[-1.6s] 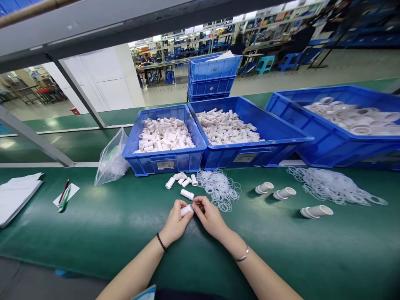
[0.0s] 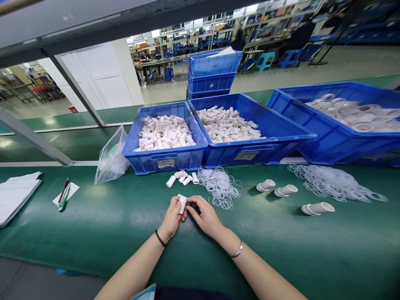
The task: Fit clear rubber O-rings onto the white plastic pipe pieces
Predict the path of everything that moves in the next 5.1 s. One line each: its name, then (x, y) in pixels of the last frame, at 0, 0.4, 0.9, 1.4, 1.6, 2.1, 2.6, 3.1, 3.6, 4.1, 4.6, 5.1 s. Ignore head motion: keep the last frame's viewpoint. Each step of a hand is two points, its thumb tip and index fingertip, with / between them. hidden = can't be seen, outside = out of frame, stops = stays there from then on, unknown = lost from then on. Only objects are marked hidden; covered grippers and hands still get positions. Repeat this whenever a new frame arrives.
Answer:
white plastic pipe piece: (182, 204) (182, 200) (180, 201) (182, 202) (185, 205) (185, 205) (190, 204) (193, 200) (191, 201) (190, 203) (195, 209) (190, 200)
white plastic pipe piece: (195, 178) (195, 178) (195, 178) (195, 178) (195, 178) (196, 189) (192, 192) stops
left hand: (181, 200)/(184, 201) (182, 201)/(184, 201) (182, 201)/(182, 199) (184, 204)/(181, 198) (188, 207)/(186, 200) (188, 208)/(188, 198) (191, 209)/(193, 196) (195, 204)/(196, 192) (198, 207)/(194, 195) (196, 204)/(194, 199) (198, 214)/(198, 207) (192, 200)/(192, 198)
right hand: (190, 206)/(186, 202) (190, 207)/(185, 203) (195, 199)/(192, 193) (197, 200)/(193, 193) (198, 195)/(192, 189) (203, 192)/(202, 186) (209, 183)/(205, 180) (214, 179)/(213, 179) (200, 195)/(198, 195) (198, 198)/(196, 198) (197, 200)/(199, 198) (195, 198)/(195, 197)

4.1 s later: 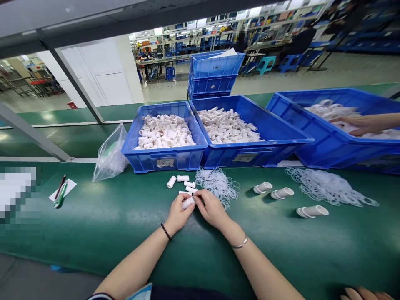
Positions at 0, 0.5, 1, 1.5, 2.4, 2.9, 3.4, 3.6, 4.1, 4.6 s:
white plastic pipe piece: (188, 203) (192, 208) (189, 200) (187, 203) (200, 191) (282, 204) stops
white plastic pipe piece: (183, 193) (183, 193) hidden hidden (191, 200) (185, 203) (191, 209) (191, 209) (191, 208) (196, 215)
left hand: (193, 204)/(192, 199) (195, 213)/(195, 207) (190, 200)/(190, 197) (186, 196)/(188, 197) (185, 197)/(185, 195) (184, 207)/(192, 200) (196, 215)/(196, 207) (196, 213)/(194, 206) (198, 216)/(193, 203) (198, 216)/(197, 212)
right hand: (196, 197)/(194, 198) (195, 200)/(197, 198) (193, 198)/(193, 196) (191, 197)/(190, 197) (207, 196)/(202, 194) (277, 201)/(283, 201) (213, 200)/(212, 202) (214, 200)/(213, 203) (207, 202)/(207, 205) (201, 205)/(199, 208)

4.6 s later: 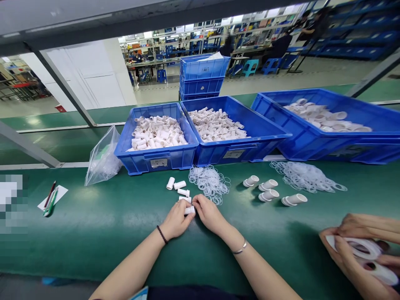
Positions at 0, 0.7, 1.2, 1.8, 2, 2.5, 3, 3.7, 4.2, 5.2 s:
white plastic pipe piece: (189, 210) (183, 200) (178, 197) (187, 201) (187, 198) (185, 197) (189, 205) (186, 199) (183, 202) hidden
white plastic pipe piece: (185, 199) (185, 199) (193, 196) hidden hidden hidden hidden hidden hidden hidden
white plastic pipe piece: (183, 193) (183, 193) (183, 193) (183, 193) (183, 193) (183, 193) (183, 193) hidden hidden (186, 204)
left hand: (193, 213)/(192, 209) (184, 199)/(185, 199) (180, 198)/(180, 195) (188, 204)/(188, 194) (188, 202)/(188, 192) (191, 204)/(187, 191) (193, 209)/(192, 204) (185, 197)/(186, 197) (180, 194)/(180, 193) (184, 208)/(191, 203)
right hand: (195, 202)/(194, 205) (193, 200)/(190, 199) (196, 200)/(195, 195) (207, 188)/(205, 182) (204, 185)/(204, 179) (199, 193)/(197, 195) (195, 198)/(192, 200) (191, 198)/(187, 197) (191, 206)/(191, 206) (230, 190)/(229, 189)

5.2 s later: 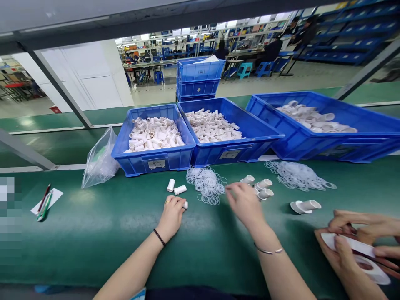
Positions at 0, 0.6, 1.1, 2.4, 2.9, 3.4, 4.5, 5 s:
white plastic pipe piece: (184, 205) (181, 202) (184, 207) (207, 189) hidden hidden hidden hidden
white plastic pipe piece: (171, 185) (171, 185) (171, 185) (171, 184) (165, 185) (182, 203) (184, 203) (188, 211)
left hand: (181, 209)/(188, 204) (183, 206)/(183, 198) (187, 209)/(185, 205) (172, 197)/(174, 192) (166, 191)/(165, 186) (187, 203)/(185, 197) (182, 201)/(185, 202) (188, 203)/(190, 209)
right hand: (226, 190)/(225, 189) (198, 193)/(198, 195) (189, 200)/(187, 204) (209, 185)/(205, 185) (206, 187)/(206, 188) (199, 193)/(198, 196) (188, 199)/(187, 201) (198, 192)/(193, 189)

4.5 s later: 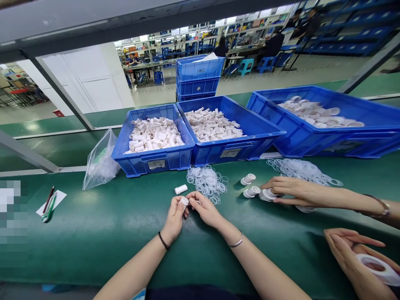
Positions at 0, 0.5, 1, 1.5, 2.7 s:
white plastic pipe piece: (184, 203) (188, 211) (189, 207) (191, 194) hidden
white plastic pipe piece: (181, 189) (181, 189) (181, 189) (181, 189) (187, 194)
left hand: (183, 201)/(186, 201) (188, 203)/(191, 208) (189, 205)/(189, 197) (184, 202)/(183, 195) (186, 204)/(183, 192)
right hand: (188, 199)/(187, 201) (198, 191)/(193, 189) (191, 207)/(186, 192) (201, 196)/(196, 193) unknown

